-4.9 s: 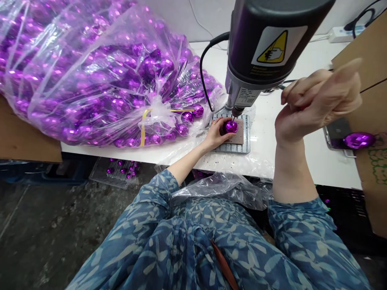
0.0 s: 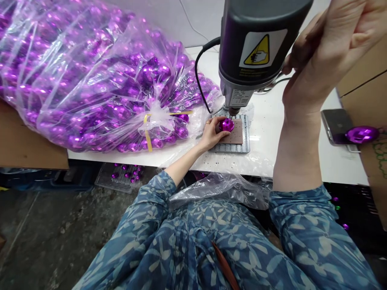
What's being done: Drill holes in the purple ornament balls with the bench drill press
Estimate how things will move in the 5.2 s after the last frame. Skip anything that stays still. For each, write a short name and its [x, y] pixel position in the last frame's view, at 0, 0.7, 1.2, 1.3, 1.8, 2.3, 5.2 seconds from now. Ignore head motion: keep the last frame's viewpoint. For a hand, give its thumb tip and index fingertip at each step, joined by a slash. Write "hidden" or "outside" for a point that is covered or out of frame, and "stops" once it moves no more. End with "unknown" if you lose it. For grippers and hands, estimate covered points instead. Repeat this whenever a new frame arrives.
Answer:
drill press feed lever: [285, 71] [286, 72] [285, 73] [284, 75] [278, 83] [274, 88] hidden
left hand: [229, 133]/[225, 119] [234, 136]/[232, 121] [235, 133]/[231, 121] [235, 133]/[231, 121] [235, 134]/[231, 121] [235, 133]/[231, 121] [224, 200]/[233, 201]
right hand: outside/[303, 6] outside/[309, 9] outside/[306, 14] outside/[310, 29] [342, 39]/[304, 78] [321, 82]/[297, 107] unknown

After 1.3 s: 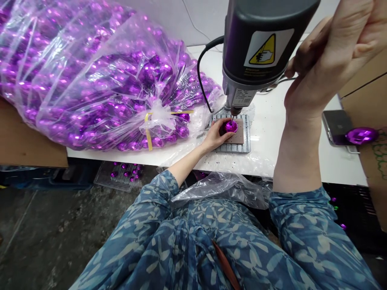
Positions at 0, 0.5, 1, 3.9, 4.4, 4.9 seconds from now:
shiny purple ornament ball: [184, 117] [184, 117] [184, 117] [184, 117] [181, 111] [194, 115]
drill press feed lever: [288, 75] [282, 82] [277, 88] hidden hidden [287, 71]
left hand: [236, 133]/[232, 121] [236, 133]/[232, 121] [236, 133]/[233, 121] [225, 200]/[234, 201] [193, 114]/[192, 111] [189, 110]/[195, 106]
right hand: outside/[316, 28] [351, 39]/[308, 78] [326, 82]/[300, 107] unknown

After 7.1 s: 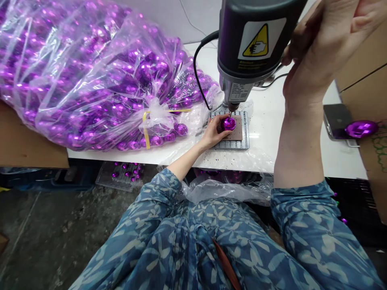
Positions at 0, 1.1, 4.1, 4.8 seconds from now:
shiny purple ornament ball: hidden hidden [206, 122] [223, 119]
drill press feed lever: [283, 64] [273, 82] [283, 65] [283, 65]
left hand: [233, 132]/[229, 117] [233, 132]/[229, 118] [201, 114]/[206, 117] [225, 123]/[222, 112]
right hand: outside/[317, 3] [308, 79]/[300, 103] outside/[321, 17] outside/[319, 25]

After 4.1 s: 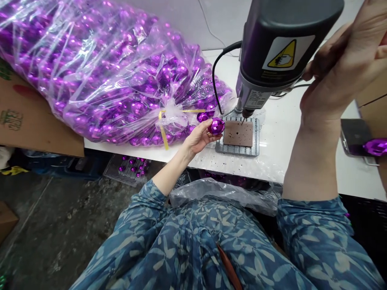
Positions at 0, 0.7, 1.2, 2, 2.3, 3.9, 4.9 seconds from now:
shiny purple ornament ball: [217, 126] [234, 125] [239, 130] [240, 130] [240, 130] [240, 130] hidden
drill press feed lever: [304, 78] [305, 78] [304, 79] [302, 81] [297, 87] [294, 93] [303, 76]
left hand: [214, 118]/[218, 121] [235, 129]/[234, 118] [239, 137]/[240, 122] [245, 137]/[240, 124] [245, 137]/[240, 125] [245, 137]/[239, 125] [206, 130]/[209, 126]
right hand: outside/[346, 36] outside/[343, 43] outside/[344, 43] outside/[345, 52] [379, 36]/[331, 76] [328, 87]/[310, 114] outside/[341, 35]

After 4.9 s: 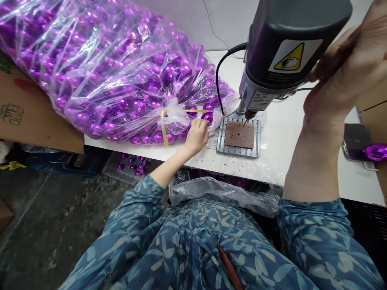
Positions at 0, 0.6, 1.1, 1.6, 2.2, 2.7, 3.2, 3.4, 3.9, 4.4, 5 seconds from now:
shiny purple ornament ball: [207, 118] [221, 127] [225, 126] [235, 125] [241, 131] [241, 131] [241, 132] [241, 132] [241, 132] [241, 131] [233, 135]
drill press feed lever: [308, 80] [309, 80] [313, 78] [313, 78] [312, 79] [310, 81] [300, 91] [298, 93] [294, 98] [293, 100] [308, 82]
left hand: [208, 130]/[210, 127] [217, 121]/[222, 118] [224, 121]/[226, 116] [236, 129]/[233, 119] [243, 139]/[242, 123] [243, 140]/[241, 124] [245, 140]/[243, 125] [245, 140]/[243, 125] [244, 140]/[242, 125] [244, 140]/[243, 125] [238, 144]/[234, 129]
right hand: outside/[347, 40] outside/[360, 41] outside/[354, 49] outside/[360, 42] outside/[362, 47] outside/[355, 52] [364, 61]/[324, 99] [345, 79]/[318, 112] [321, 105]/[311, 124] [308, 118]/[298, 129] outside/[354, 51]

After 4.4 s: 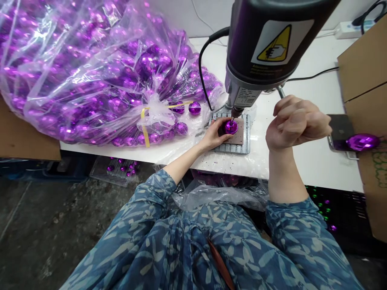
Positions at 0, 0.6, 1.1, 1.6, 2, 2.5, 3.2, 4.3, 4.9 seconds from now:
shiny purple ornament ball: [230, 126] [223, 131] hidden hidden hidden hidden hidden hidden hidden
shiny purple ornament ball: [195, 108] [195, 108] [195, 108] [196, 103] [200, 110] [194, 106] [210, 127] [217, 123] [223, 121]
drill press feed lever: [281, 93] [297, 74] [296, 73] [296, 72] [297, 74] [297, 72] [296, 73] [299, 73] [299, 73]
left hand: [234, 136]/[232, 120] [228, 141]/[223, 125] [200, 177]/[204, 178] [196, 113]/[201, 101] [199, 114]/[204, 105] [198, 105]/[197, 94] [207, 115]/[211, 116] [217, 122]/[215, 117] [224, 122]/[223, 114]

